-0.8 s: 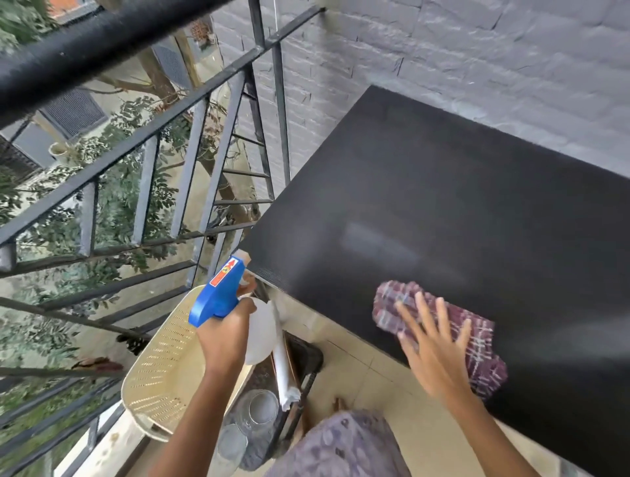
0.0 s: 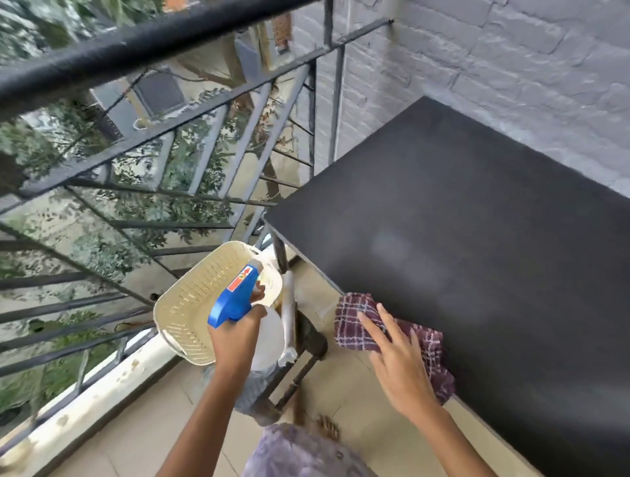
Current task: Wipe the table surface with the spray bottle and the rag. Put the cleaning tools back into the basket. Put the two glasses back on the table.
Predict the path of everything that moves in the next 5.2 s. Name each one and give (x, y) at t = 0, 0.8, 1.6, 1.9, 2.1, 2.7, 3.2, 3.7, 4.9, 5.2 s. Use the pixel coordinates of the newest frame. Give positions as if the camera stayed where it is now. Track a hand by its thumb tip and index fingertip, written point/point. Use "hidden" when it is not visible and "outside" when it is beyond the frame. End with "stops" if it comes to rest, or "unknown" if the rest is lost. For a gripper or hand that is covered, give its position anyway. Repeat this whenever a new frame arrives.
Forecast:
spray bottle with blue nozzle: (252, 317) (180, 302) (192, 307) stops
maroon plaid rag: (392, 342) (226, 274) (240, 294) (246, 296) stops
clear faceted glass: (212, 377) (212, 377) (212, 377) (212, 377) (212, 377) (201, 397) (148, 290) (415, 154) (625, 231) (610, 232)
clear diamond-patterned glass: (254, 386) (254, 386) (254, 386) (254, 386) (254, 386) (248, 360) (266, 263) (576, 176) outside outside
left hand: (254, 310)/(252, 292) (183, 286)/(169, 279) (192, 323)/(169, 302) (213, 358)/(173, 356) (240, 388)/(197, 376) (229, 404)/(185, 387) (204, 297)/(127, 261) (468, 171)/(396, 99) outside/(615, 207) outside/(602, 212)
right hand: (364, 346)/(354, 309) (223, 267)/(216, 245) (229, 304)/(232, 287) (247, 373)/(258, 335) (253, 392)/(262, 339) (236, 387)/(249, 333) (241, 290)/(301, 208) (511, 183)/outside outside outside

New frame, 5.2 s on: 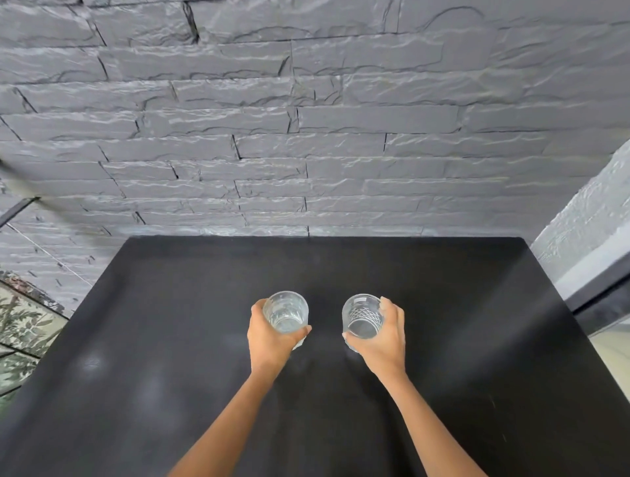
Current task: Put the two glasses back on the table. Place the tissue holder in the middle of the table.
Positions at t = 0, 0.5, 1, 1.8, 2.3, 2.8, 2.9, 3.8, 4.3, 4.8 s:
wooden tissue holder with white tissues: outside outside outside outside outside outside outside (199, 342) (494, 291) (454, 310)
left hand: (311, 328)/(273, 301) (310, 332)/(269, 306) (290, 373)/(219, 322) outside outside outside outside (142, 384)/(228, 311) (464, 276)/(493, 286) (443, 300)/(460, 314)
right hand: (341, 335)/(377, 299) (341, 337)/(378, 298) (304, 357)/(339, 319) outside outside outside outside (201, 376)/(249, 342) (473, 300)/(490, 292) (445, 322)/(457, 317)

